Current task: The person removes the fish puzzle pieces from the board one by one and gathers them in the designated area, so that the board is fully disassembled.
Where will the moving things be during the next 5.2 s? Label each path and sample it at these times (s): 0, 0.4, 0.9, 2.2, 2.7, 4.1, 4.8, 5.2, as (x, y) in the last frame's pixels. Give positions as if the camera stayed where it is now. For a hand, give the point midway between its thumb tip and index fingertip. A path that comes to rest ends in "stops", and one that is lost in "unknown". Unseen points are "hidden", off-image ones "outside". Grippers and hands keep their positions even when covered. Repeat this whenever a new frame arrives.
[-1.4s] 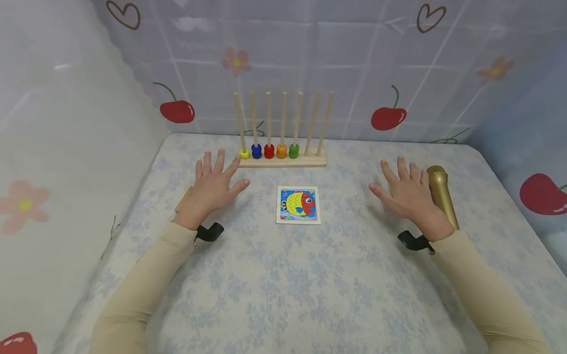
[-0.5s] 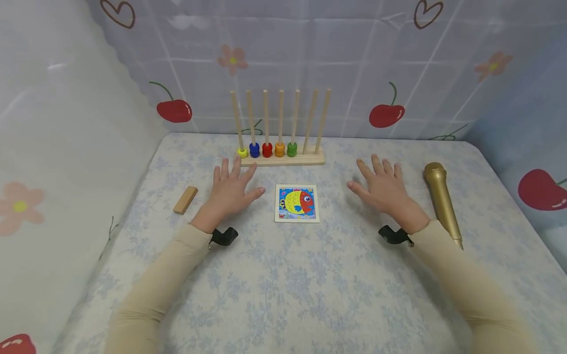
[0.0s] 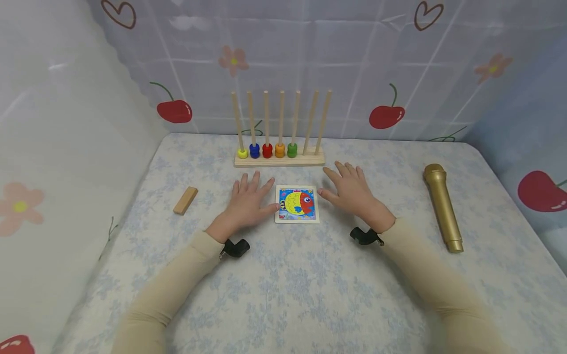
blue corner puzzle piece: (285, 194) (285, 194) (285, 194) (285, 194) (285, 194) (285, 192) (283, 192) (294, 184)
right hand: (325, 180) (309, 184) (293, 189) (287, 195) (287, 196) (285, 194) (283, 192) (293, 183)

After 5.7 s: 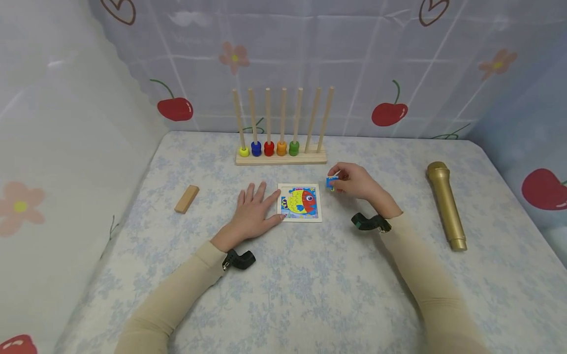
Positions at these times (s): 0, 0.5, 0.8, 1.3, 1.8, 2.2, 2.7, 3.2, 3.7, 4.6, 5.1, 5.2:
right hand: (332, 181) (338, 184) (338, 186) (337, 187) (336, 187) (336, 187) (337, 186) (338, 181) (319, 176) (296, 187) stops

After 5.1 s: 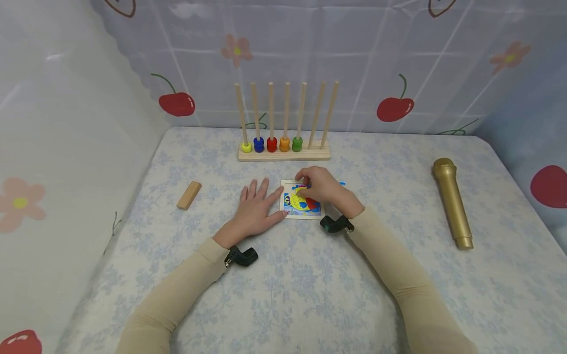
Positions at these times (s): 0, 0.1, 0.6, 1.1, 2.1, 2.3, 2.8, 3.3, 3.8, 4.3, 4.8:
yellow and blue puzzle piece: (301, 189) (301, 189) (301, 189) (302, 188) (302, 187) (302, 187) (303, 188) (302, 185) (325, 183) (352, 185) (353, 185)
right hand: (299, 188) (298, 188) (298, 188) (298, 189) (300, 189) (301, 189) (303, 188) (304, 183) (329, 181) (357, 183) (358, 181)

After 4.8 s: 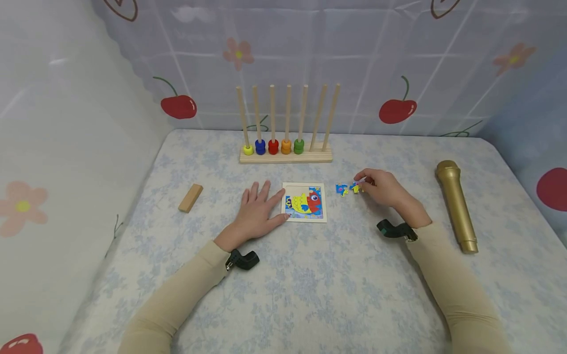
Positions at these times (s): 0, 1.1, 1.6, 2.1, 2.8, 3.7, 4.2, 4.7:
right hand: (360, 183) (358, 186) (358, 187) (358, 186) (358, 182) (328, 173) (316, 181) (316, 183)

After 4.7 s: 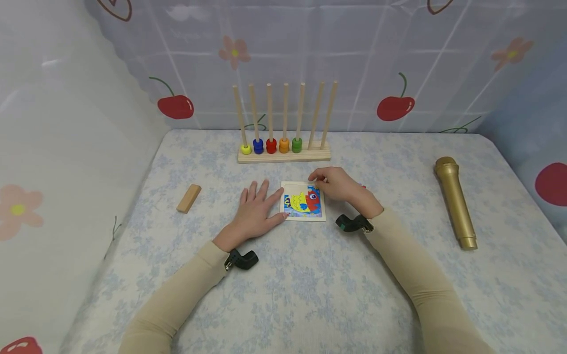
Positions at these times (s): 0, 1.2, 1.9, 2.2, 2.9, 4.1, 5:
blue and red fish-eye puzzle piece: (314, 192) (313, 191) (314, 191) (314, 191) (315, 190) (319, 182) (373, 183)
right hand: (315, 182) (312, 190) (312, 190) (312, 190) (313, 192) (320, 180) (373, 179)

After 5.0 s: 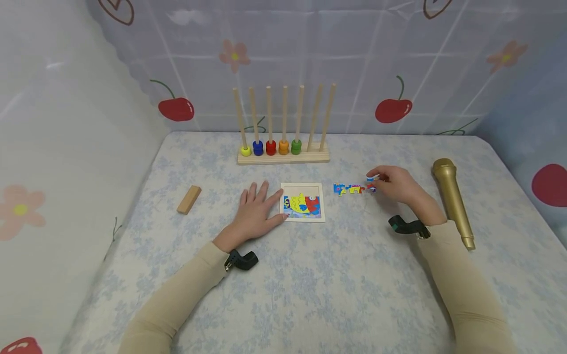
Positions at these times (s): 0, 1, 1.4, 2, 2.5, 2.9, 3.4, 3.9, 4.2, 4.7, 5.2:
right hand: (372, 181) (371, 184) (372, 185) (371, 186) (371, 182) (330, 181) (293, 193) (290, 200) stops

